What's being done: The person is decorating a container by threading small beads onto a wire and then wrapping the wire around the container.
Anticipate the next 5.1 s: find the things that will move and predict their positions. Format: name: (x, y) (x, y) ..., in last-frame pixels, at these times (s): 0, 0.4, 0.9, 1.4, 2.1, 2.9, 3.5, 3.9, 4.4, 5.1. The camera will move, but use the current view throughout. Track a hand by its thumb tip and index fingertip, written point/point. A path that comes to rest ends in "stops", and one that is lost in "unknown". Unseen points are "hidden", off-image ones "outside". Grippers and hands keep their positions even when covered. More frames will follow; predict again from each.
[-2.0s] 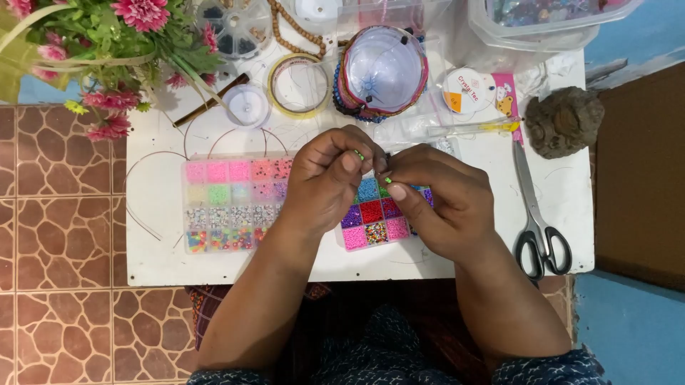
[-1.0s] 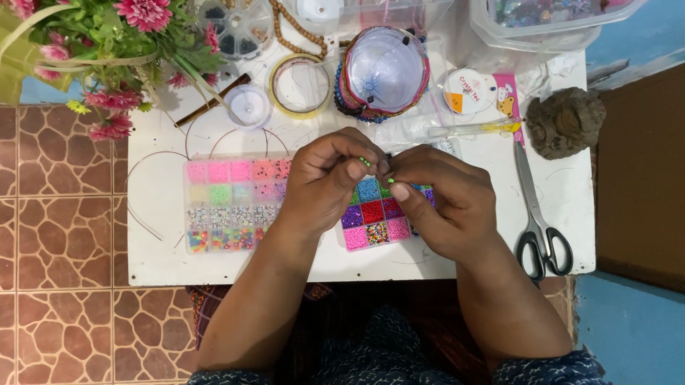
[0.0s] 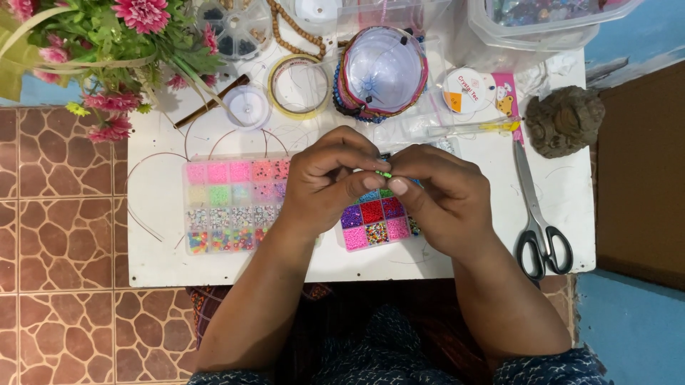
wire with green beads: (385, 174) (387, 169) (392, 165) (398, 158) (408, 184) (402, 183) stops
left hand: (385, 180)/(383, 166) (385, 176)/(384, 162) (381, 171)/(384, 157) (371, 156)/(385, 154) (384, 178)/(382, 169) (372, 170)/(374, 164) (374, 171)/(373, 164) (372, 173)/(371, 166) stops
right hand: (394, 180)/(387, 181) (396, 173)/(389, 179) (398, 171)/(392, 175) (405, 168)/(399, 167) (419, 190)/(412, 196) (410, 188)/(411, 196) (410, 189)/(411, 198) (409, 188)/(408, 198) (406, 186)/(407, 196) (405, 184)/(407, 194)

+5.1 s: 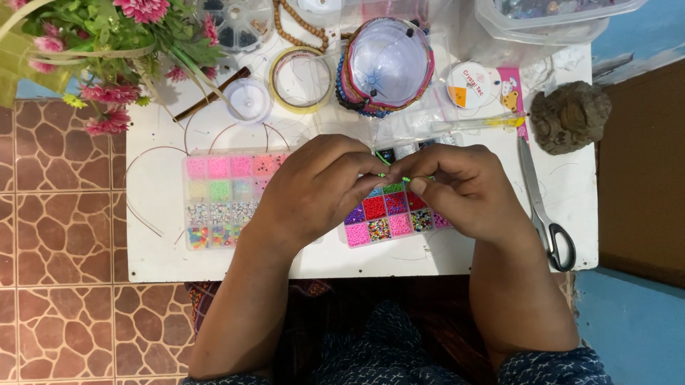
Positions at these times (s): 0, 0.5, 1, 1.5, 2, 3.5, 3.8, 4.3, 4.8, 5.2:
wire with green beads: (405, 180) (405, 181) (400, 183) (402, 175) (404, 158) (408, 146) (412, 143) (391, 166) (406, 164) (403, 163)
left hand: (381, 174)/(380, 167) (384, 178)/(385, 171) (387, 184)/(382, 174) (381, 175)/(383, 166) (385, 168)/(396, 163) (366, 156)/(373, 151) (392, 168)/(394, 157) (362, 151)/(374, 149) (363, 160)/(372, 158) (364, 161)/(374, 156)
right hand: (411, 180)/(413, 191) (414, 184)/(418, 193) (409, 184)/(413, 193) (410, 179)/(398, 183) (410, 169)/(402, 167) (416, 154)/(409, 146) (419, 149)/(412, 142) (396, 174)/(396, 165) (408, 166)/(406, 162) (409, 163)/(404, 161)

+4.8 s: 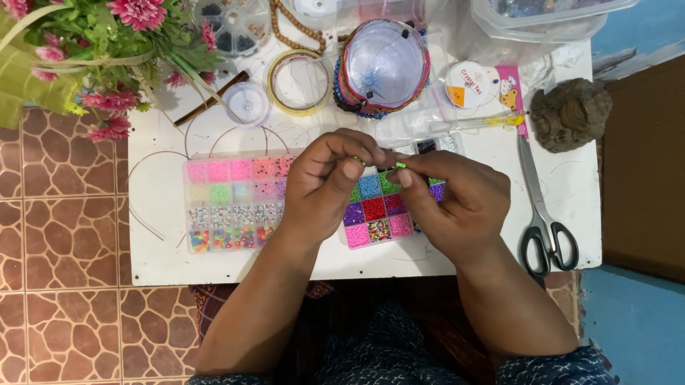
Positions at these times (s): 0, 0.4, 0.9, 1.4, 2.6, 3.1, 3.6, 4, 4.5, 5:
wire with green beads: (399, 165) (396, 164) (394, 163) (395, 163) (382, 171) (378, 175) (377, 169) (380, 170) (403, 164) (396, 167)
left hand: (357, 162)/(366, 159) (358, 163)/(368, 157) (362, 163)/(369, 157) (362, 163)/(370, 156) (358, 162)/(367, 157) (358, 164)/(365, 160) (366, 170)/(368, 160) (361, 172)/(365, 161) (371, 175)/(372, 162) (372, 173)/(376, 158)
right hand: (402, 167)/(399, 163) (402, 164)/(397, 161) (400, 165)/(397, 159) (397, 163)/(397, 159) (387, 175)/(382, 177) (384, 182)/(381, 186) (383, 181)/(374, 177) (386, 177)/(374, 175) (413, 169)/(409, 162) (403, 169)/(400, 168)

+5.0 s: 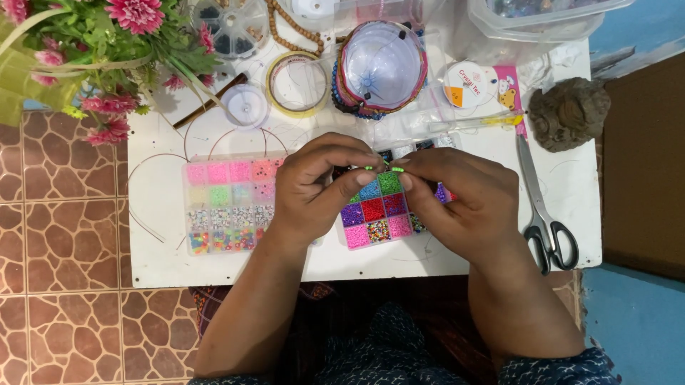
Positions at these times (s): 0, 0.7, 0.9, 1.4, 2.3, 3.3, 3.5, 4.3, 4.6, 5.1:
wire with green beads: (395, 169) (392, 164) (391, 166) (386, 170) (375, 168) (382, 165) (380, 166) (372, 173) (373, 172) (374, 166)
left hand: (371, 175)/(375, 160) (376, 175)/(375, 161) (375, 173)/(374, 158) (378, 175)/(377, 161) (371, 173)/(372, 157) (350, 158)/(369, 146) (352, 157)/(370, 146) (356, 157)/(375, 150) (357, 158)/(376, 151) (362, 161)/(381, 151)
right hand: (402, 171)/(399, 169) (399, 167)/(397, 165) (399, 166)/(397, 164) (394, 171)/(390, 171) (387, 177)/(377, 172) (390, 173)/(387, 170) (390, 176)/(387, 178) (380, 183)/(377, 191) (380, 183)/(378, 191) (383, 177)/(376, 181)

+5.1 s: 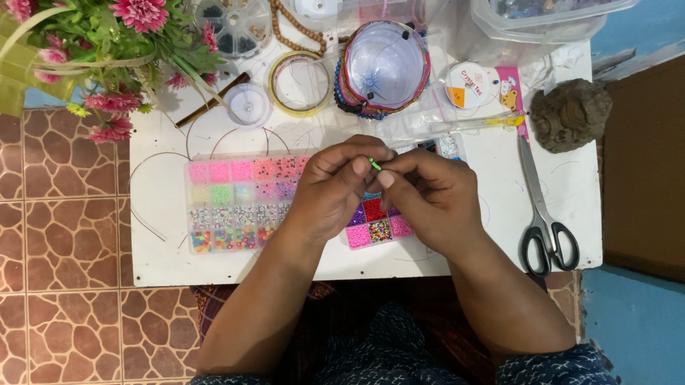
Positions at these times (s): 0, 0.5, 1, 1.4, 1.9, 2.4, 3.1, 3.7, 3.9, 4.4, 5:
wire with green beads: (376, 165) (373, 162) (371, 170) (366, 177) (364, 177) (365, 175) (366, 173) (366, 172) (370, 172) (365, 187) (363, 186)
left hand: (364, 159)/(382, 150) (364, 161)/(380, 147) (337, 151)/(356, 143) (347, 158)/(366, 153) (345, 157)/(364, 152) (348, 160)/(368, 154) (349, 162)/(368, 155) (354, 170)/(372, 156) (349, 169)/(367, 155) (349, 176)/(367, 162) (348, 175)/(367, 163)
right hand: (385, 175)/(378, 179) (380, 172)/(370, 171) (381, 180)/(373, 183) (375, 190)/(369, 193) (373, 187)/(368, 190) (373, 185)/(368, 190) (376, 184)/(370, 188) (372, 183)/(365, 187) (378, 185)/(370, 187) (374, 201)/(368, 206) (372, 200)/(368, 205)

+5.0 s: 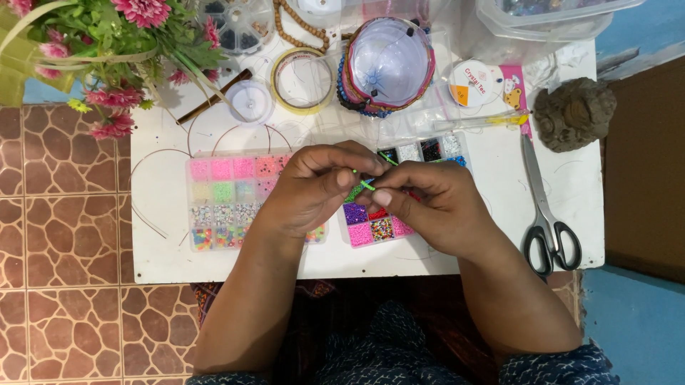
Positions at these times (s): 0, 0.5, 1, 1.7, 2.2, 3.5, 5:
wire with green beads: (367, 185) (370, 185) (372, 179) (373, 172) (373, 182) (368, 186) (369, 175)
left hand: (352, 174)/(371, 162) (353, 178)/(373, 165) (351, 177)/(370, 167) (365, 174)/(378, 159) (355, 176)/(373, 163) stops
right hand: (376, 199)/(371, 204) (381, 196)/(376, 201) (382, 189)/(374, 193) (384, 182)/(377, 186) (382, 194)/(376, 195) (379, 198)/(373, 201) (378, 181)/(373, 185)

